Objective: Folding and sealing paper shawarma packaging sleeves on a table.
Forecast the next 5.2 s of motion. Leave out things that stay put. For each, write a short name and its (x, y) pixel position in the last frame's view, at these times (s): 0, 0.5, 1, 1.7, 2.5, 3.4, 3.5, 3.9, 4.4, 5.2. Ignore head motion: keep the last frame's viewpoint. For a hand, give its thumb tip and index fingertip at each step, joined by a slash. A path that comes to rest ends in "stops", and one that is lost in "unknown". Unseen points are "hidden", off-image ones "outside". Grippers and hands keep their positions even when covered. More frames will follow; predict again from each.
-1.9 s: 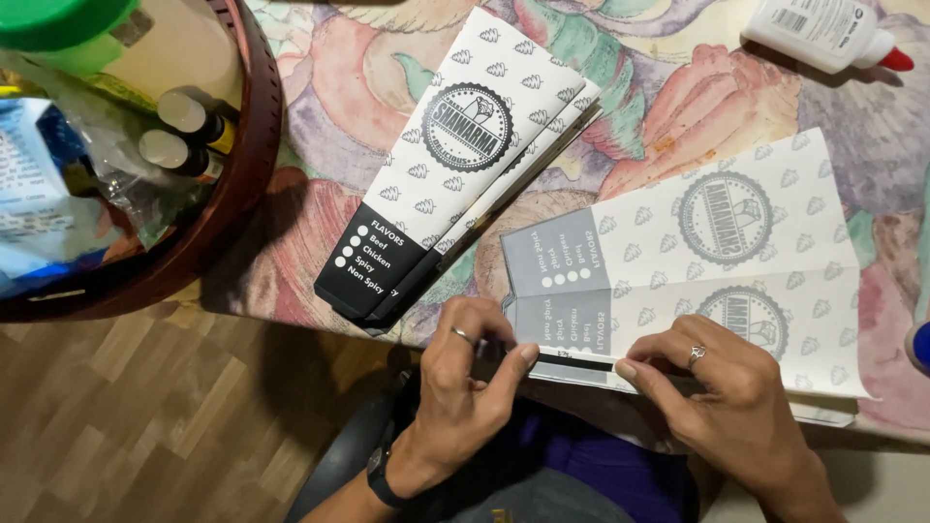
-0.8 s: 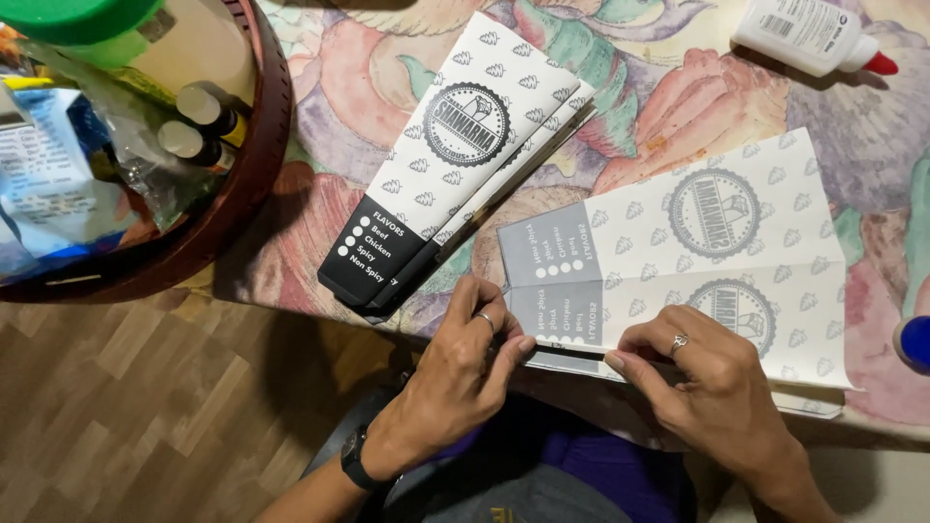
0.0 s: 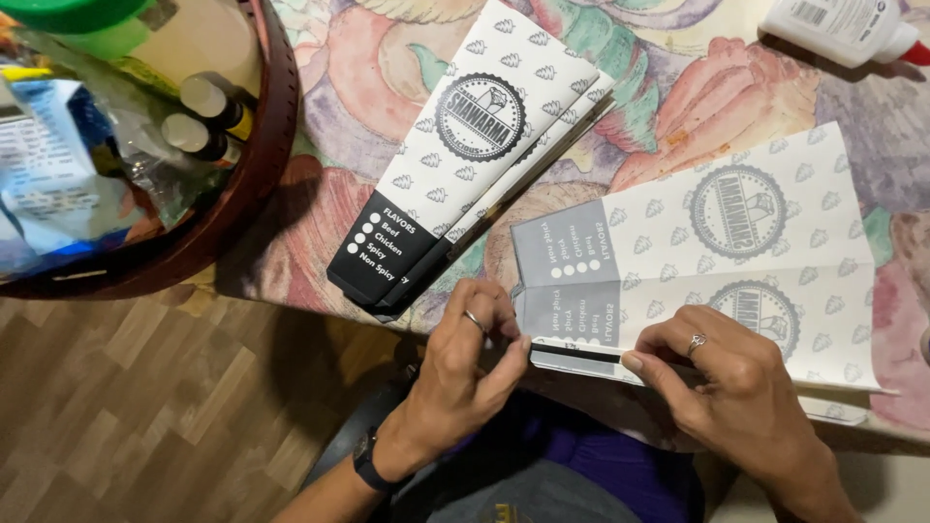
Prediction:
printed paper shawarma sleeve: (695, 273) (700, 276) (700, 274) (709, 270) (717, 270) (726, 274) (724, 272) (717, 277) (709, 274) (689, 291)
blue bottle cap: (926, 346) (926, 346) (926, 346) (926, 346) (926, 346) (920, 357) (764, 389) (847, 415) (781, 403) (610, 372)
left hand: (524, 335)/(506, 337) (564, 393)/(585, 354) (577, 394)/(625, 358) (588, 375)/(688, 369) (586, 373)/(699, 368) (562, 365)/(699, 374) (574, 371)/(697, 372) (593, 382)/(690, 373) (578, 382)/(682, 368) (569, 398)/(584, 363)
right hand: (632, 353)/(648, 360) (649, 358)/(664, 367) (682, 371)/(691, 369) (736, 381)/(747, 373) (766, 378)/(789, 384) (907, 375)/outside (787, 422)/(798, 391) (819, 429)/(838, 400) (769, 422)/(786, 391) (614, 399)/(607, 365)

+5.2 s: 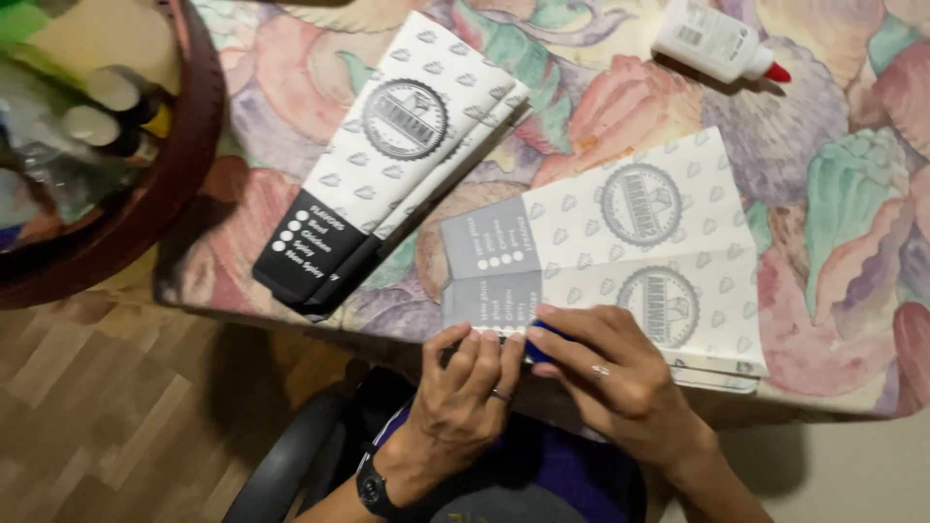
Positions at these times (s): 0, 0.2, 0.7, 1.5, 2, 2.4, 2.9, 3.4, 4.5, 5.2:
printed paper shawarma sleeve: (607, 263) (608, 263) (611, 261) (621, 266) (618, 265) (621, 266) (624, 271) (629, 262) (634, 274) (646, 298)
blue bottle cap: (542, 343) (595, 357) (527, 337) (458, 299) (421, 278) stops
left hand: (505, 370)/(519, 337) (509, 373)/(530, 335) (554, 372)/(551, 335) (502, 349)/(503, 324) (487, 331)/(490, 333) (497, 324)/(464, 369) (550, 375)/(537, 362) (549, 371)/(552, 329) (570, 353)/(543, 315) (528, 294)/(515, 317)
right hand: (548, 369)/(539, 335) (576, 380)/(586, 335) (586, 364)/(588, 347) (590, 369)/(596, 348) (595, 357)/(588, 344) (594, 350)/(592, 341) (593, 342)/(597, 343) (600, 334)/(588, 324) (585, 321)/(595, 302) (593, 326)/(592, 317)

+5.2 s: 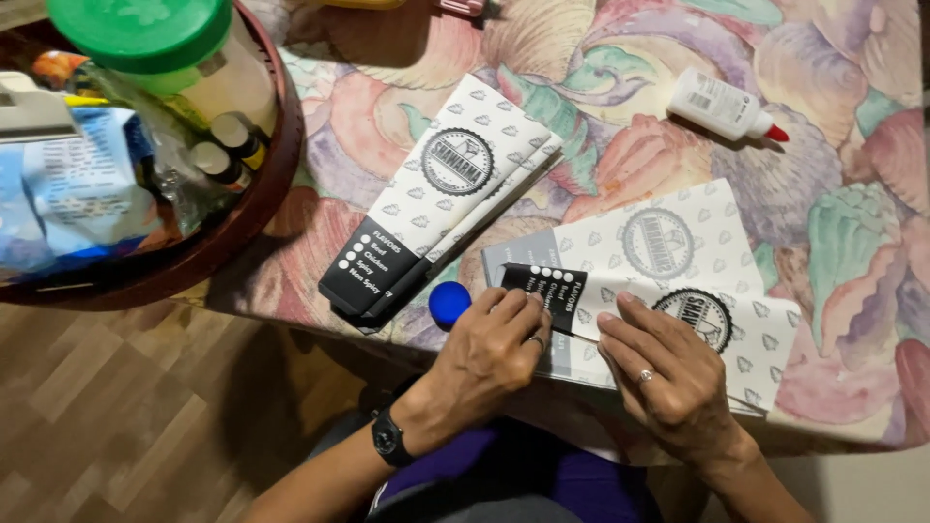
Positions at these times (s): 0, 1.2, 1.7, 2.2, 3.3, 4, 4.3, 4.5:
printed paper shawarma sleeve: (650, 320) (651, 320) (650, 318) (649, 316) (642, 310) (626, 316) (622, 333) (645, 331)
blue bottle cap: (449, 302) (449, 302) (449, 302) (449, 302) (449, 302) (556, 270) (574, 291) (503, 273)
left hand: (546, 313)/(533, 334) (556, 326)/(554, 325) (558, 319)/(577, 318) (576, 324)/(562, 348) (609, 422)/(623, 329) (590, 382)/(612, 342) (587, 379)/(620, 351) (587, 385)/(600, 364)
right hand: (603, 344)/(602, 336) (729, 395)/(727, 379) (736, 387)/(710, 374) (700, 376)/(675, 360) (703, 402)/(680, 357) (552, 309)/(519, 276) (577, 301)/(554, 279) (510, 286)/(486, 267)

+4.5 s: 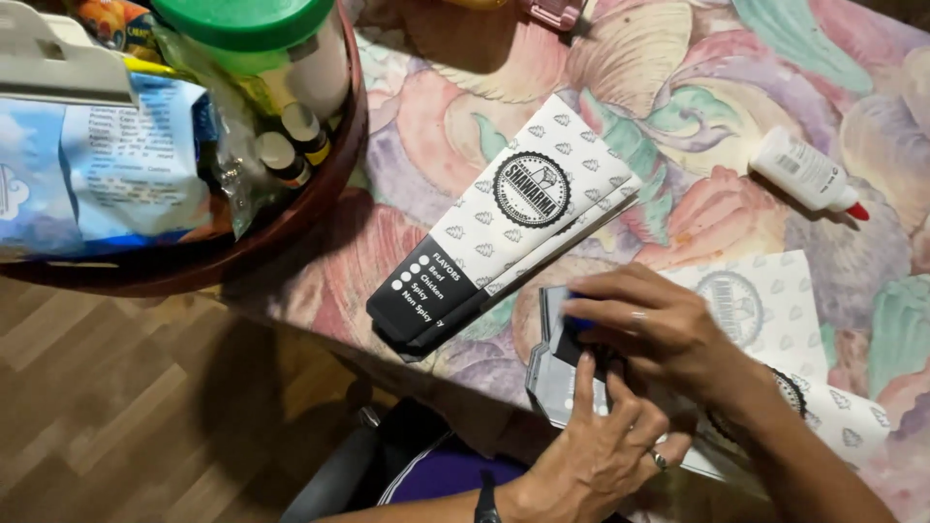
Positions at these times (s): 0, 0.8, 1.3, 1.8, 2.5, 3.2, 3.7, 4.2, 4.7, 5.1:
printed paper shawarma sleeve: (712, 395) (719, 390) (716, 384) (722, 385) (724, 385) (721, 384) (723, 382) (716, 384) (719, 413) (716, 400)
blue bottle cap: (578, 315) (581, 326) (852, 393) (849, 485) (895, 455) (895, 455) (844, 396) (861, 399) (614, 335) (855, 401)
left hand: (642, 442)/(656, 420) (639, 450)/(680, 428) (627, 427)/(700, 411) (627, 419)/(704, 410) (652, 436)/(709, 411) (649, 440)/(707, 411) (644, 443)/(712, 421) (662, 444)/(702, 424) (651, 455)/(691, 430) (677, 467)/(709, 424)
right hand: (594, 336)/(571, 311) (612, 349)/(583, 321) (822, 429)/(834, 396) (826, 494)/(842, 469) (803, 488)/(810, 474) (804, 484)/(814, 478) (810, 412)/(828, 390) (825, 418)/(839, 393) (590, 338)/(582, 318) (804, 395)/(813, 373)

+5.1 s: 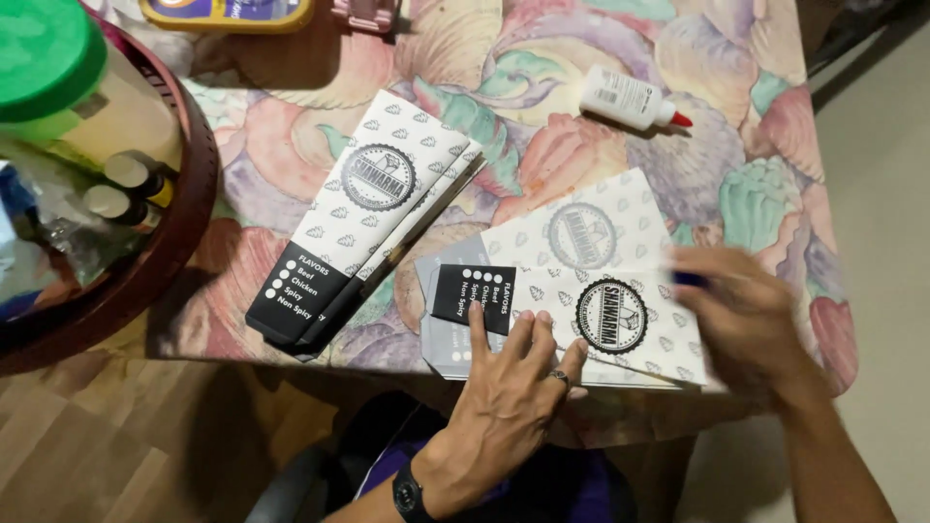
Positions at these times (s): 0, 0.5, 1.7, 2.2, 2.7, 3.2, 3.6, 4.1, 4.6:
printed paper shawarma sleeve: (571, 311) (575, 308) (379, 202) (374, 213) stops
blue bottle cap: (687, 278) (749, 306) (739, 300) stops
printed paper shawarma sleeve: (555, 253) (555, 253) (555, 253) (555, 253) (555, 253) (566, 275) stops
left hand: (568, 383)/(583, 336) (556, 326)/(612, 321) (379, 262)/(358, 197) (512, 355)/(518, 354) (516, 354)/(517, 362) (516, 352)/(518, 362) (516, 347)/(513, 356) stops
right hand: (669, 289)/(667, 267) (734, 301)/(741, 285) (676, 342)/(689, 314) (629, 387)/(624, 367) (621, 374)/(615, 365) (626, 356)/(627, 356) (623, 354)/(625, 354) (573, 363)/(575, 355) (572, 362)/(574, 356)

